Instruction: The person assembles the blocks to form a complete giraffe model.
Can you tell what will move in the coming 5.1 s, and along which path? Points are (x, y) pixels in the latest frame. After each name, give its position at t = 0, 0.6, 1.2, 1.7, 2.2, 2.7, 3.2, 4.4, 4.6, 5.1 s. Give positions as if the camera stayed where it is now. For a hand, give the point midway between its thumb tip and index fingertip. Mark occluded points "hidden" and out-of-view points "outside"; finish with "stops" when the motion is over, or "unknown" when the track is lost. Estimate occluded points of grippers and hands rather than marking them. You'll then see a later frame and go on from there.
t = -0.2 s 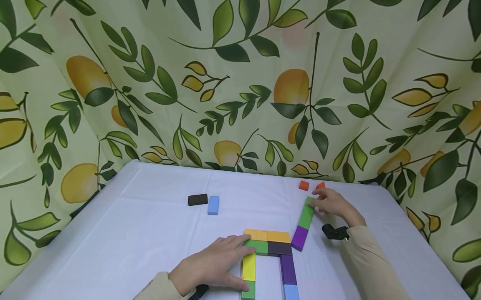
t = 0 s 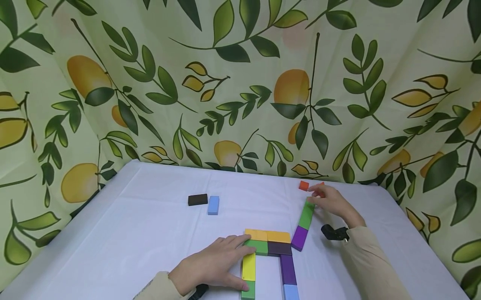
light blue rectangular block: (213, 205) (213, 205) (213, 205) (213, 205) (213, 205) (213, 205) (213, 205) (222, 207) (224, 208) (229, 207)
right hand: (311, 198) (299, 193) (285, 194) (268, 194) (249, 199) (231, 201) (218, 208) (222, 212) (226, 212) (231, 213)

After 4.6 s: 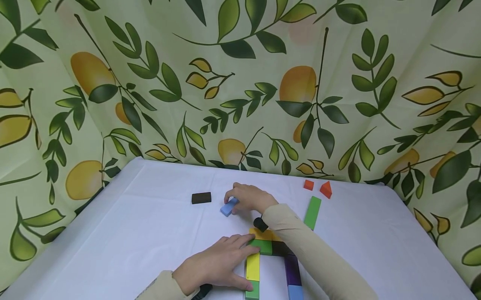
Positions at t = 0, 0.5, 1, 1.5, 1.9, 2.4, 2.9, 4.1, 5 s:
light blue rectangular block: (228, 207) (233, 207) (238, 205) (246, 204) (256, 199) (267, 193) (281, 188) (312, 181) (318, 185)
right hand: (230, 211) (235, 212) (239, 209) (248, 208) (257, 203) (270, 196) (284, 192) (316, 181) (322, 186)

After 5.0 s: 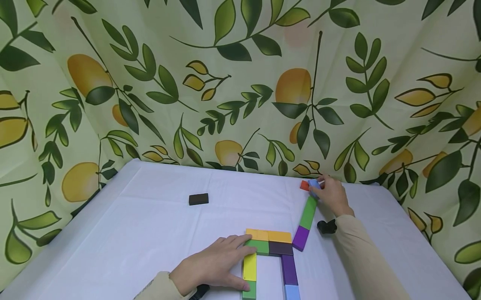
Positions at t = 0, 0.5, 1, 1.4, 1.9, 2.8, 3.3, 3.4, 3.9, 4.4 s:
right hand: (319, 186) (317, 188) (318, 189) (318, 190) (319, 191) (319, 190) (326, 186) (327, 186) (335, 187) (335, 189)

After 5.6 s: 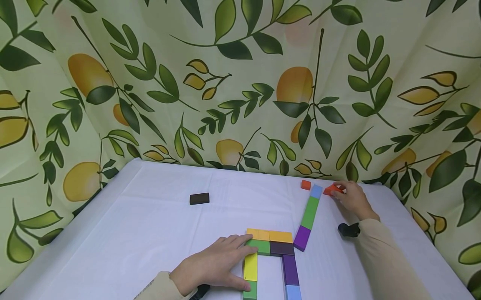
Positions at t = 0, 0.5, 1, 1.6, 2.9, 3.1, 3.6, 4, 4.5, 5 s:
right hand: (337, 191) (337, 189) (336, 188) (336, 187) (339, 188) (338, 188) (327, 189) (318, 195) (304, 210) (289, 240)

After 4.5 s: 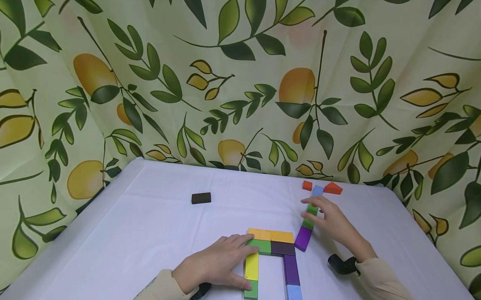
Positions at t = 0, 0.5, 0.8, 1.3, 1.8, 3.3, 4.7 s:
dark brown rectangular block: (201, 197) (201, 197) (201, 197) (201, 197) (201, 197) (203, 197) (215, 208)
right hand: (305, 211) (290, 240) (287, 252) (288, 266) stops

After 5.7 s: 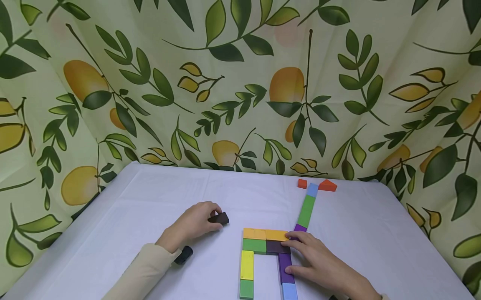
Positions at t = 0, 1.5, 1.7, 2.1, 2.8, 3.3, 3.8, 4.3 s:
dark brown rectangular block: (219, 219) (227, 231) (228, 232) (230, 237) (233, 238) (234, 242) hidden hidden
left hand: (223, 223) (230, 236) (230, 237) (233, 242) (237, 244) (246, 250) (251, 267) (251, 268)

